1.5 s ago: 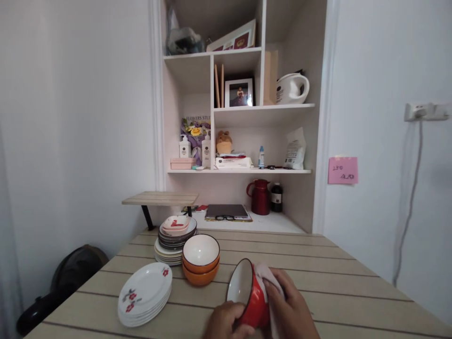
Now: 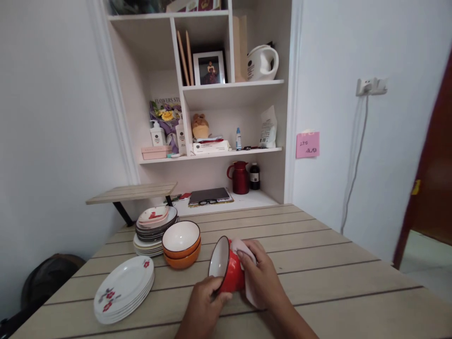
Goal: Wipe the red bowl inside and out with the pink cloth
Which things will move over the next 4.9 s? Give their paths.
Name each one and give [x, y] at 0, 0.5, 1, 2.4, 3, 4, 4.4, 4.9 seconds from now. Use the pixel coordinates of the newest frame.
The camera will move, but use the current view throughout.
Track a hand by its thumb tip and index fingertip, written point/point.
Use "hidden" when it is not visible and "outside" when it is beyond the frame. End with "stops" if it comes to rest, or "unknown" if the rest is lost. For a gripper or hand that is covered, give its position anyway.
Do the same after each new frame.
left hand: [230, 295]/[233, 297] [229, 296]/[233, 296] [234, 294]/[232, 297] [229, 292]/[227, 275] [231, 285]/[220, 300] [234, 296]/[229, 274] [226, 284]/[227, 278] [233, 286]/[222, 304]
right hand: [240, 254]/[234, 247] [243, 252]/[235, 247] [242, 257]/[233, 252] [245, 251]/[238, 244] [237, 260]/[234, 259] [240, 251]/[235, 249] [243, 252]/[241, 245] [241, 253]/[236, 252]

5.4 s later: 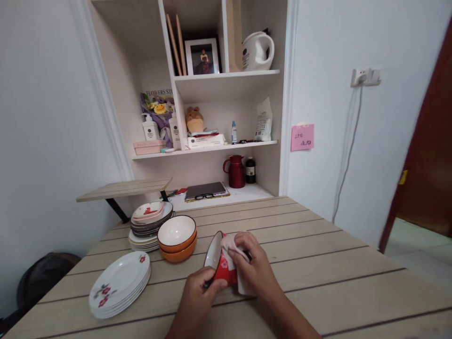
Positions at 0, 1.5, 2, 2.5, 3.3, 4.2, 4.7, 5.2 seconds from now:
left hand: [229, 277]/[218, 293] [227, 281]/[225, 267] [225, 287]/[224, 283] [227, 289]/[223, 288] [227, 290]/[225, 287] [220, 275]/[221, 269] [225, 278]/[223, 270] [221, 273]/[221, 280]
right hand: [232, 250]/[234, 252] [237, 243]/[234, 243] [235, 247]/[230, 245] [231, 253]/[230, 251] [227, 258]/[226, 254] [236, 250]/[231, 249] [235, 247]/[233, 248] [232, 255]/[228, 256]

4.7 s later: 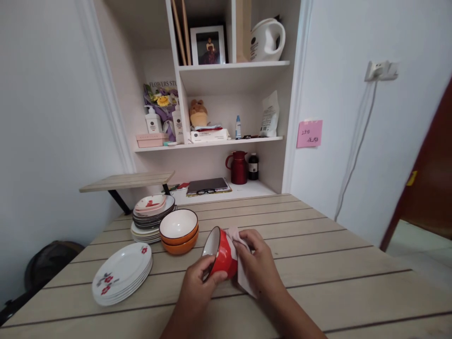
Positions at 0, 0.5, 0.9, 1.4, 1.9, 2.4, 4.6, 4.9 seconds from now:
red bowl with white interior: [220, 253] [218, 251] [219, 250] [216, 251] [220, 253] [223, 253] [240, 235] [246, 233]
pink cloth: [239, 257] [232, 253] [238, 256] [236, 256] [240, 256] [249, 247] hidden [232, 244]
left hand: [225, 271]/[224, 264] [222, 266]/[221, 273] [222, 269]/[220, 253] [225, 274]/[223, 278] [226, 280]/[224, 285] [229, 284]/[237, 285] unknown
right hand: [236, 242]/[234, 243] [234, 249]/[229, 250] [237, 243]/[231, 241] [236, 248]/[230, 244] [239, 243]/[236, 240] [251, 231]/[258, 228] [248, 239]/[242, 234] [254, 234]/[251, 232]

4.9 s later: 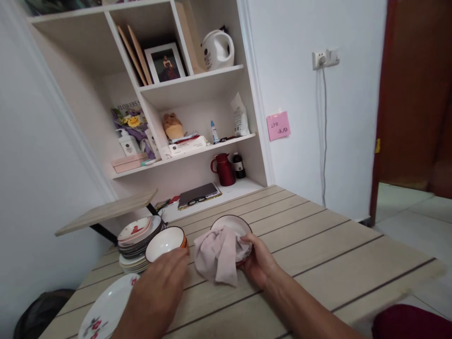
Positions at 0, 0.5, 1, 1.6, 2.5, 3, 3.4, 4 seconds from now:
red bowl with white interior: [232, 239] [220, 252] [210, 244] [212, 256] [218, 245] [210, 252] [216, 247] [216, 251]
pink cloth: [220, 254] [217, 264] [223, 251] [213, 267] [227, 260] [217, 261] [223, 256] [223, 260]
left hand: [174, 277]/[190, 260] [216, 267]/[220, 258] [225, 264]/[234, 253] [212, 277]/[221, 265] [226, 277]/[241, 260] [216, 277]/[227, 268] [226, 275]/[237, 256] [228, 288]/[238, 262]
right hand: [239, 239]/[236, 237] [226, 253]/[228, 238] [222, 245]/[222, 243] [220, 254]/[217, 234] [227, 241]/[225, 231] [220, 254]/[221, 228] [224, 247]/[225, 231] [224, 251]/[227, 238]

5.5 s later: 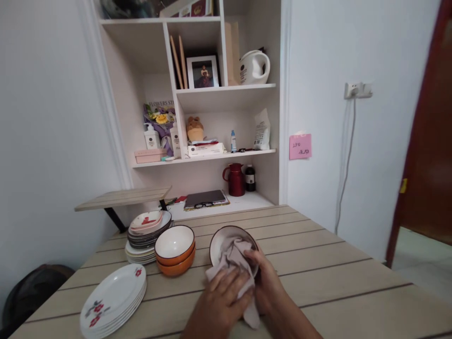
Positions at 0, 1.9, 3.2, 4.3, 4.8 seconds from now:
red bowl with white interior: [234, 252] [232, 254] [223, 256] [226, 260] [228, 259]
pink cloth: [235, 270] [233, 266] [227, 275] [226, 274] [230, 274]
left hand: [246, 304]/[252, 292] [238, 300]/[248, 290] [233, 287]/[241, 266] [236, 296]/[246, 280] [239, 291]/[243, 277]
right hand: [244, 252]/[240, 240] [242, 254]/[239, 239] [235, 263]/[235, 239] [236, 264]/[233, 241] [238, 260]/[240, 235]

